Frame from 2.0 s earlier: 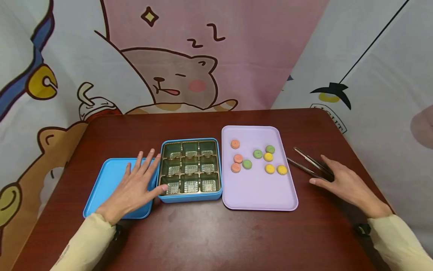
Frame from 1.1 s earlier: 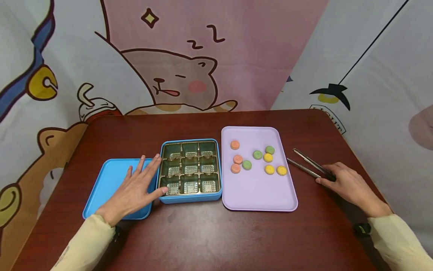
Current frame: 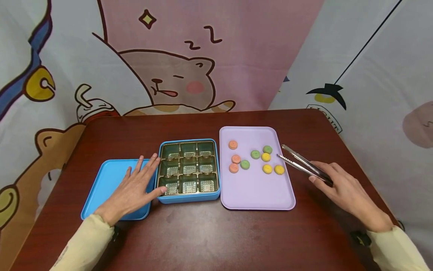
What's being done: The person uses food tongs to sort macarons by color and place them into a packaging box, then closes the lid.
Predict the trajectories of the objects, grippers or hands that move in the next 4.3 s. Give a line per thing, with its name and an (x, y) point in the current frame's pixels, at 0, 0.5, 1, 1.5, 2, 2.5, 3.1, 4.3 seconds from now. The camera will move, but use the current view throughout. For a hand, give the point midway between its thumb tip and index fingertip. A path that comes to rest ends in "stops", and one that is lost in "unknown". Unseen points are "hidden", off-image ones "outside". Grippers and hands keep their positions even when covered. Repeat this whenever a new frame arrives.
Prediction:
metal food tongs: (306, 166) (300, 175) (295, 177) (295, 179) (291, 180) (293, 180) (293, 180) (283, 178)
yellow macaron: (267, 169) (267, 169) (267, 169) (267, 169) (265, 172) (265, 172) (265, 172) (254, 170)
right hand: (318, 172) (315, 183) (312, 186) (310, 187) (305, 186) (313, 188) (312, 188) (299, 183)

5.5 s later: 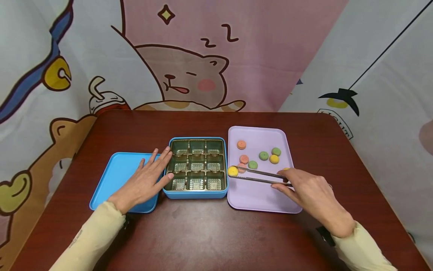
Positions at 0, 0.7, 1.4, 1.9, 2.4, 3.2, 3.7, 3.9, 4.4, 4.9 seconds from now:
metal food tongs: (265, 178) (242, 176) (216, 176) (206, 175) (204, 176) (219, 173) (251, 168) (265, 167) (281, 159) (276, 155)
yellow macaron: (233, 172) (208, 174) (184, 178) (176, 178) (174, 180) (178, 185) stops
right hand: (282, 183) (258, 180) (232, 178) (223, 176) (221, 177) (238, 176) (271, 173) (283, 173) (298, 167) (293, 162)

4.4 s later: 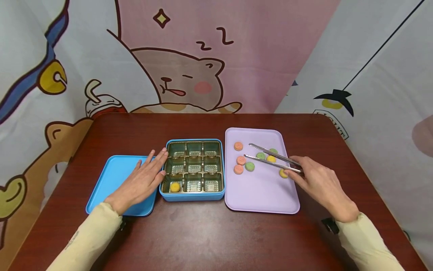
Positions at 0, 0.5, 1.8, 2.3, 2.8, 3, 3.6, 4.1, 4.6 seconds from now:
metal food tongs: (277, 160) (272, 155) (300, 170) (299, 170) (299, 170) (299, 170) (300, 170) (295, 169) (285, 165)
yellow macaron: (271, 160) (271, 160) (271, 160) (270, 161) (270, 162) (270, 162) (271, 161) (266, 158) (254, 156)
right hand: (294, 168) (289, 163) (320, 178) (319, 179) (317, 178) (317, 178) (318, 178) (314, 177) (302, 174)

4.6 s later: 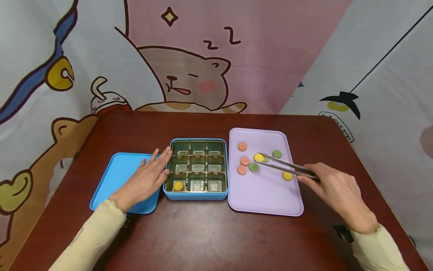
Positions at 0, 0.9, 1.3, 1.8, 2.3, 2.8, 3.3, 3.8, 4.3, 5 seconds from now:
metal food tongs: (290, 167) (264, 163) (253, 162) (242, 161) (228, 161) (216, 161) (209, 161) (207, 161) (207, 161) (229, 161)
yellow macaron: (259, 157) (234, 157) (222, 157) (209, 156) (197, 159) (187, 161) (180, 162) stops
right hand: (307, 176) (281, 170) (270, 168) (259, 166) (245, 167) (234, 164) (226, 162) (224, 163) (223, 163) (248, 169)

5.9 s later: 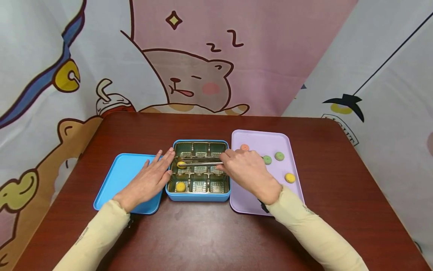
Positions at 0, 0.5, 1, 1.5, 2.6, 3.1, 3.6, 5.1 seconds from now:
metal food tongs: (206, 162) (201, 161) (206, 162) (201, 161) (237, 162) (269, 166) (291, 173) (324, 189)
right hand: (228, 164) (220, 164) (226, 164) (220, 164) (258, 171) (290, 175) (313, 184) (344, 201)

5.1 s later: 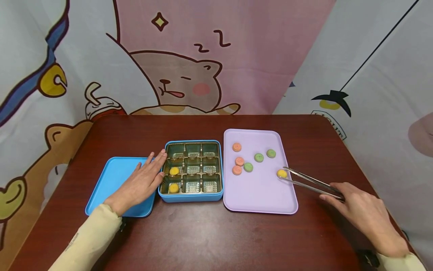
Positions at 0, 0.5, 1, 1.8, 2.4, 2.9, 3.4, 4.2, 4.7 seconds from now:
metal food tongs: (314, 184) (314, 184) (311, 186) (306, 183) (287, 173) (275, 165) (256, 156) (218, 149) (204, 148)
yellow macaron: (281, 174) (282, 175) (279, 177) (274, 174) (256, 164) (244, 158) (225, 151) (191, 147) (178, 148)
right hand: (333, 195) (332, 195) (330, 196) (324, 193) (304, 180) (293, 173) (273, 162) (237, 153) (220, 149)

